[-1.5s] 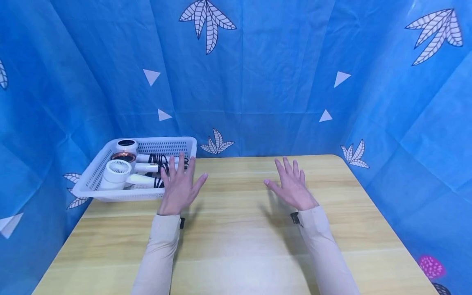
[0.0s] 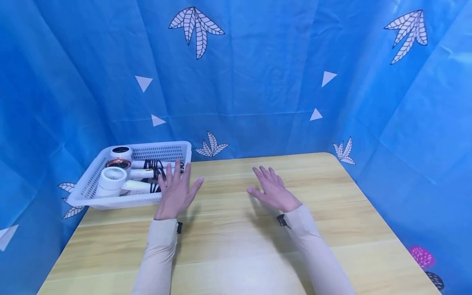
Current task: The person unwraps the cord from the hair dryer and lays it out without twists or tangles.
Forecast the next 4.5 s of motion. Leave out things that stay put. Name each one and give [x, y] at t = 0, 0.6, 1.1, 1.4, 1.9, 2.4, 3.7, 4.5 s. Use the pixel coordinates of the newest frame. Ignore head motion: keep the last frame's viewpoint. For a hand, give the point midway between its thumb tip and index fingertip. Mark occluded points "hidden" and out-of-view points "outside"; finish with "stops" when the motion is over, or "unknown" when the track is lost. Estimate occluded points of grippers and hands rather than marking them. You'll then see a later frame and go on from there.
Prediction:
left hand: [191, 171] [161, 172] [120, 174] [97, 177] [85, 183] [88, 184] [111, 189] [110, 187]
right hand: [248, 179] [224, 186] [199, 185] [185, 181] [174, 179] [162, 184] [156, 190] [156, 187]

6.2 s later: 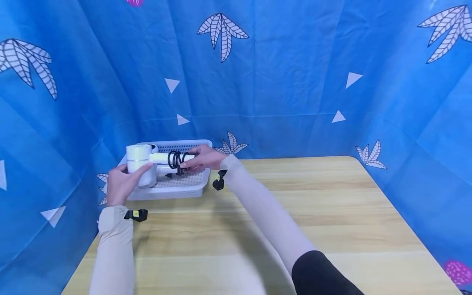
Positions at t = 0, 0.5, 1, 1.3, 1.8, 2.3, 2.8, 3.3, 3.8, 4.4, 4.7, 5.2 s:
white hair dryer with black cord: [153, 158] [171, 159] [203, 161] [209, 165] [208, 166] [216, 170] [221, 174] [223, 177] [225, 181] [228, 186] stops
left hand: [137, 164] [158, 160] [186, 164] [193, 170] [192, 172] [199, 174] [203, 178] [206, 181] [207, 186] [211, 190] stops
right hand: [178, 160] [197, 162] [227, 163] [235, 165] [240, 164] [239, 176] [245, 181] [256, 179] [263, 177] [268, 178] [269, 175] [267, 171]

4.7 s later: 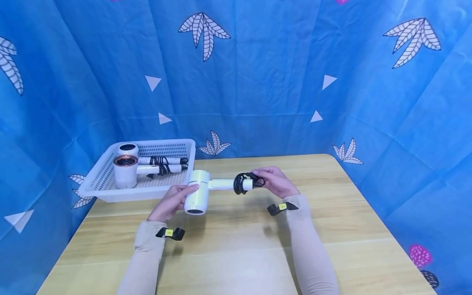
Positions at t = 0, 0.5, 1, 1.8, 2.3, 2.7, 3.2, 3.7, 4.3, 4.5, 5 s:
white hair dryer with black cord: [212, 185] [213, 186] [214, 187] [212, 182] [211, 180] [208, 178] [206, 177] [206, 177] [207, 178] [208, 179] [210, 182]
right hand: [251, 174] [250, 169] [241, 170] [234, 179] [233, 185] [232, 190] [232, 198] [234, 197] [240, 189] [243, 185] [250, 178]

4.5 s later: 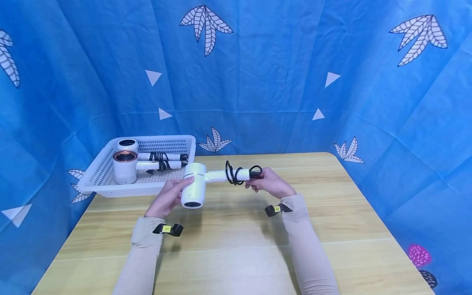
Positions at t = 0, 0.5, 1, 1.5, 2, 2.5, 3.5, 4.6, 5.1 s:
right hand: [244, 183] [250, 176] [253, 170] [254, 165] [254, 163] [253, 166] [245, 190] [256, 200] [261, 188]

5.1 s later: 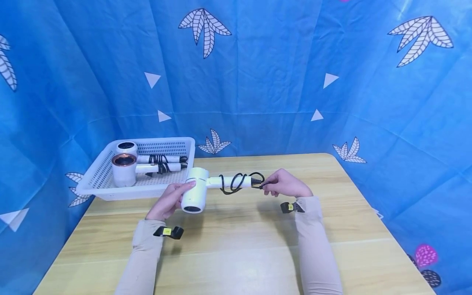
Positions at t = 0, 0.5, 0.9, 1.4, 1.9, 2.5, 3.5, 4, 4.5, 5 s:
right hand: [260, 189] [263, 173] [262, 161] [258, 162] [253, 172] [248, 179] [248, 193] [253, 192] [255, 188] [250, 182]

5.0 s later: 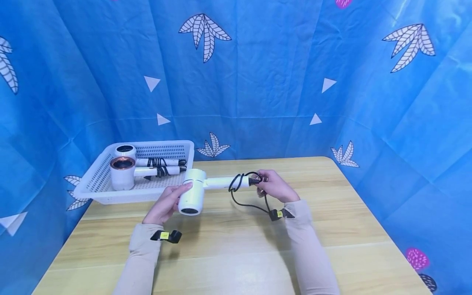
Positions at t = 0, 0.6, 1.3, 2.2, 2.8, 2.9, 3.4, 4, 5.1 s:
right hand: [249, 184] [244, 184] [254, 170] [280, 182] [272, 170] [271, 166] [271, 155] [273, 154] [290, 179]

